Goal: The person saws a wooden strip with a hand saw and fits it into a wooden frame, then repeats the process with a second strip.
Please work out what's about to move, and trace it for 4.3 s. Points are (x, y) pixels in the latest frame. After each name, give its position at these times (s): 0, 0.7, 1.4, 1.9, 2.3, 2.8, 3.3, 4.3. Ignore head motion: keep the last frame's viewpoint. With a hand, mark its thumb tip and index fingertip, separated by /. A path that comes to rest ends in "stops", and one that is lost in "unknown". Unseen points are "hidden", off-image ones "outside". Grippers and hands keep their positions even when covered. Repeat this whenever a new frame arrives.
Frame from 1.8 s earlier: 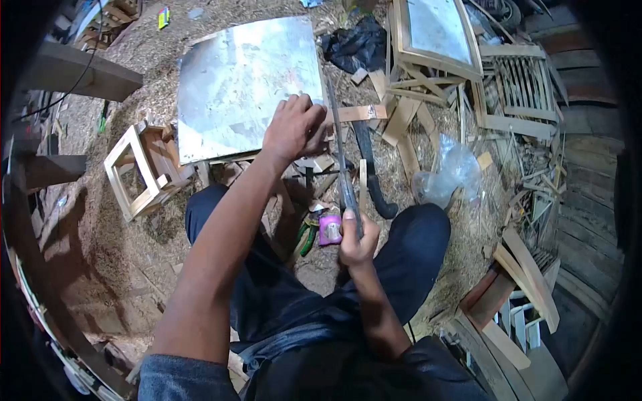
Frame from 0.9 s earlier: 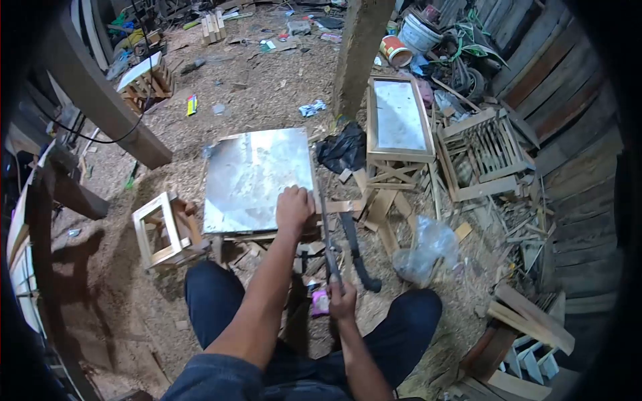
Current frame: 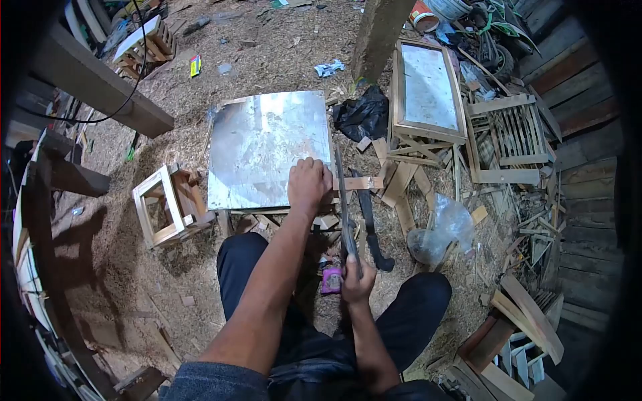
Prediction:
hand saw: (345, 219) (347, 220) (347, 221) (343, 194) (344, 212) (344, 214) (345, 212) (343, 205)
right hand: (350, 255)/(342, 262) (351, 259)/(341, 269) (355, 260)/(347, 273) (351, 228)/(342, 242) (352, 247)/(343, 261) (354, 242)/(346, 260) (350, 247)/(342, 253) (349, 236)/(340, 247)

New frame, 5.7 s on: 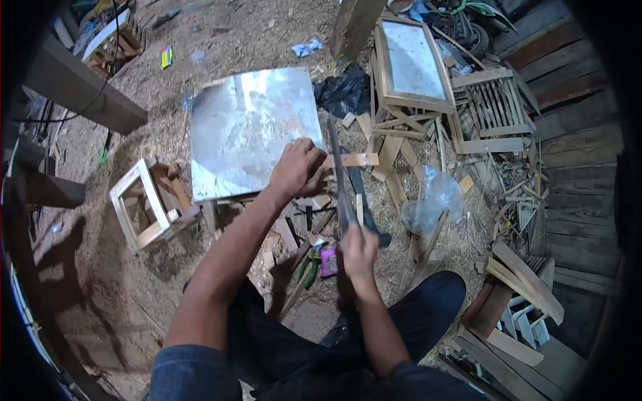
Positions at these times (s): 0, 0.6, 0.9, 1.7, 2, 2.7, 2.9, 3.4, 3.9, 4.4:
hand saw: (343, 192) (346, 209) (348, 210) (341, 172) (341, 178) (341, 179) (344, 196) (347, 199) (344, 192) (346, 191)
right hand: (353, 224)/(347, 242) (354, 238)/(342, 247) (359, 239)/(353, 260) (351, 211)/(341, 223) (351, 208)/(347, 230) (349, 211)/(342, 223) (356, 234)/(344, 242) (356, 228)/(345, 236) (354, 224)/(343, 229) (357, 226)/(344, 229)

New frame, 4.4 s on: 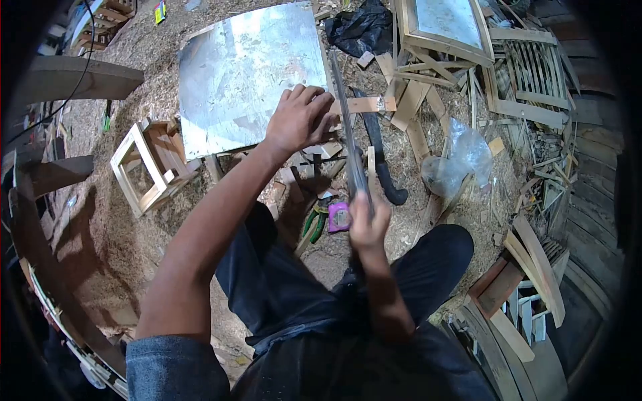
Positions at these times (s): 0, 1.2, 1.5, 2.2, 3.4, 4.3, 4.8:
hand saw: (352, 148) (346, 127) (347, 134) (347, 126) (356, 154) (347, 143) (353, 161)
right hand: (361, 192)/(347, 192) (355, 163)/(346, 166) (359, 168)/(350, 187) (354, 160)/(347, 175) (369, 198)/(355, 212) (358, 176)/(349, 189) (361, 202)/(349, 211)

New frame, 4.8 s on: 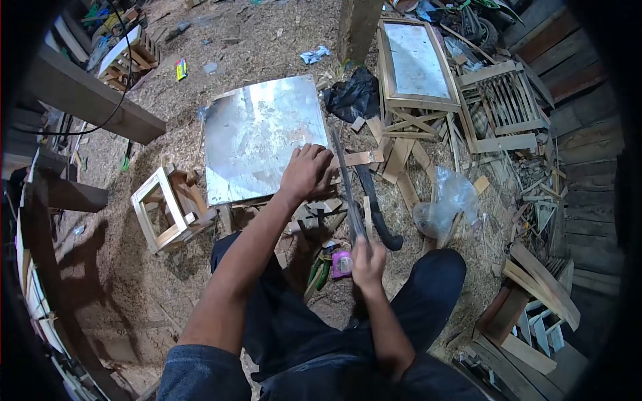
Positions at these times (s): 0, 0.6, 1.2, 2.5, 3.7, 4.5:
hand saw: (351, 203) (346, 182) (345, 176) (347, 180) (353, 211) (346, 169)
right hand: (360, 235)/(351, 245) (356, 212)/(350, 229) (356, 203)/(350, 217) (357, 209)/(349, 224) (361, 240)/(354, 253) (362, 192)/(356, 214)

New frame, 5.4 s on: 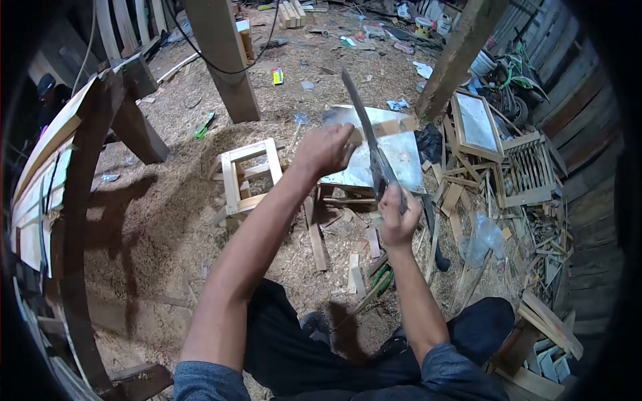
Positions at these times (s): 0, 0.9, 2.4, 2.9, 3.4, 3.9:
hand saw: (373, 148) (368, 154) (355, 161) stops
short wooden strip: (379, 130) (318, 138) (259, 187) stops
left hand: (355, 144)/(345, 133) (299, 155)/(300, 149) (229, 195)/(229, 186) (230, 198)/(232, 190) (238, 201)/(236, 189) (238, 201)/(235, 191)
right hand: (394, 185)/(387, 204) (364, 185)/(376, 186) (283, 186)/(277, 176) stops

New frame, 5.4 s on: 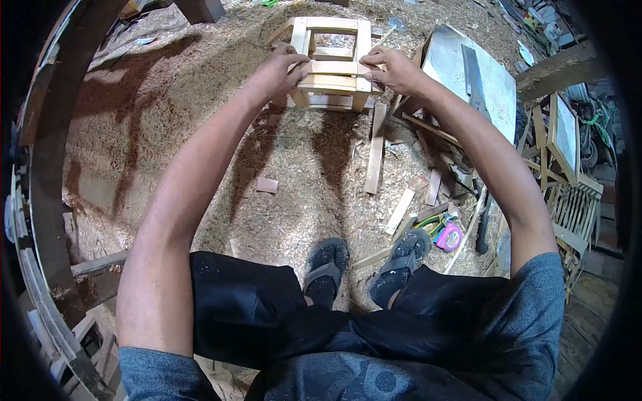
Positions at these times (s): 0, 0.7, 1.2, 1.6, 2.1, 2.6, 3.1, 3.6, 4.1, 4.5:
hand saw: (475, 86) (475, 86) (475, 86) (475, 86) (475, 86) (488, 93) (539, 177) (528, 203) (529, 179) (525, 184)
short wooden strip: (336, 68) (332, 67) (335, 68) (335, 67) (426, 67) (474, 75) (540, 123) (523, 161) stops
left hand: (306, 72)/(306, 58) (307, 79)/(302, 45) (306, 72)/(304, 58) (317, 75)/(313, 55) (404, 67)/(400, 60) (455, 81)/(445, 75) (523, 121)/(519, 108) (509, 155)/(512, 144) (513, 155)/(516, 147) (513, 154)/(518, 147)
right hand: (365, 74)/(361, 62) (365, 75)/(361, 62) (365, 74)/(361, 61) (367, 73)/(361, 59) (462, 67)/(471, 52) (480, 132)/(490, 117) (527, 195)/(531, 189) (517, 226)/(523, 217) (521, 206)/(525, 197) (519, 213)/(522, 204)

